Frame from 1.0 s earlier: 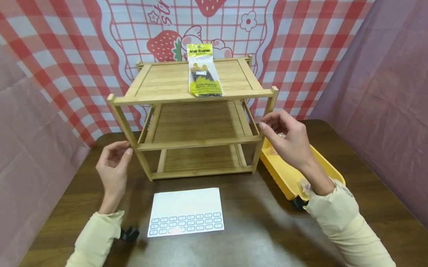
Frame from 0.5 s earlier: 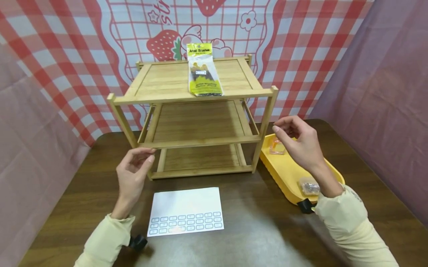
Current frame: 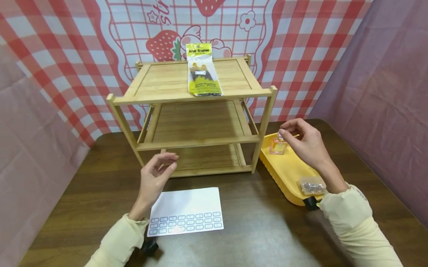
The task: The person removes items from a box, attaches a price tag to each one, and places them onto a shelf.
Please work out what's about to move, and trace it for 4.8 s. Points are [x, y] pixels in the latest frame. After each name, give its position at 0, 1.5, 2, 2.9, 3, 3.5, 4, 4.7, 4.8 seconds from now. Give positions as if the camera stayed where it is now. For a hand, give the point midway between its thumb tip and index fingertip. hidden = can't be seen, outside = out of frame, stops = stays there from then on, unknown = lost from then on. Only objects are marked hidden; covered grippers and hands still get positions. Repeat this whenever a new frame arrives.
left hand: [180, 160] [228, 173] [240, 175] [255, 175] [256, 175] [264, 174] [270, 174] [276, 174] [277, 174]
right hand: [285, 130] [293, 128] [292, 132] [289, 140] stops

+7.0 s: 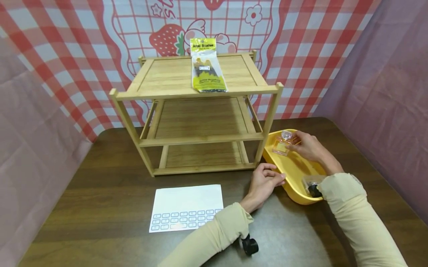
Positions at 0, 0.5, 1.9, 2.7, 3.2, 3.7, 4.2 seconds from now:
pink glass perfume bottle: [283, 143] [283, 142] [287, 141] [288, 150] [283, 154] [273, 161] [263, 165]
left hand: [285, 171] [285, 171] [285, 171] [283, 170] [269, 169] [252, 167] [236, 165]
right hand: [291, 143] [292, 142] [297, 141] [299, 151] [294, 156] [284, 162] [273, 166]

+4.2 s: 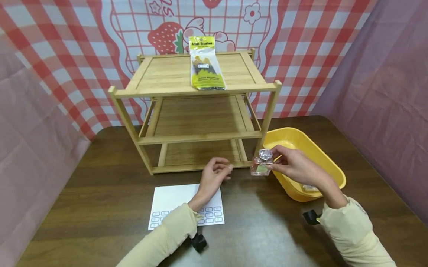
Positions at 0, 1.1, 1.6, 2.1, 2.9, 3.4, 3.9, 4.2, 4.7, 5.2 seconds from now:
pink glass perfume bottle: [261, 163] [249, 170] [246, 172] stops
left hand: [234, 163] [208, 165] [200, 166] [196, 167] [190, 166] [176, 169] [166, 177] [165, 180] [165, 184] [165, 187]
right hand: [272, 164] [257, 169] [254, 170] [253, 170] [255, 167] [257, 161] [238, 178] [228, 183] [222, 184] [218, 185]

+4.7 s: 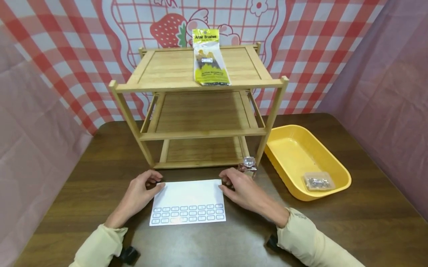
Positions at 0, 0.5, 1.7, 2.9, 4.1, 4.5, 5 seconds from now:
white sheet of price labels: [188, 202] [188, 202] [188, 202] [191, 189] [203, 173] [198, 175] [193, 178]
small blue-bordered price sticker: [157, 209] [157, 209] [157, 210] [159, 200] [168, 182] [167, 185] [176, 189]
left hand: [167, 180] [166, 184] [164, 186] [166, 173] [175, 176] [173, 178] [180, 183]
right hand: [224, 182] [220, 182] [220, 184] [225, 173] [242, 158] [240, 152] [210, 180]

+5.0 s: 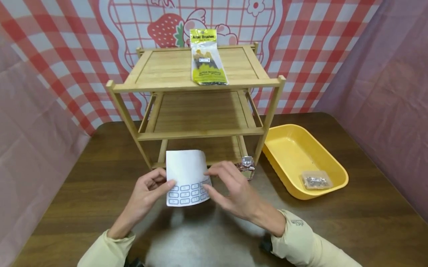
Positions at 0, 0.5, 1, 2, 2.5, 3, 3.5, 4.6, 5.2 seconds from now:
white sheet of price labels: [191, 177] [197, 178] [199, 184] [200, 184] [201, 186] [201, 186] [196, 188] [191, 193] [190, 194]
small blue-bordered price sticker: [174, 188] [184, 191] [189, 192] [188, 193] [186, 195] [187, 193] [203, 179] [216, 170] [217, 170]
left hand: [178, 182] [186, 186] [191, 187] [189, 185] [188, 184] [185, 185] [176, 186] [165, 193] [164, 190]
right hand: [209, 179] [196, 190] [197, 193] [197, 193] [196, 195] [198, 192] [213, 179] [227, 172] [227, 172]

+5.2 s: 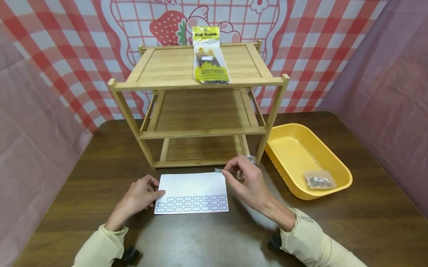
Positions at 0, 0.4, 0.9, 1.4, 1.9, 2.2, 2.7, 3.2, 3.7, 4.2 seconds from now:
small blue-bordered price sticker: [219, 170] [220, 170] [223, 169] [224, 170] [221, 173] [222, 174] [226, 174] [233, 174] [240, 175] [245, 174]
left hand: [165, 189] [164, 190] [165, 189] [190, 175] [220, 173] [223, 174] [226, 174] [233, 173] [241, 174] [246, 173]
right hand: [229, 172] [230, 171] [233, 170] [234, 171] [231, 174] [231, 174] [235, 174] [243, 174] [249, 173] [255, 173]

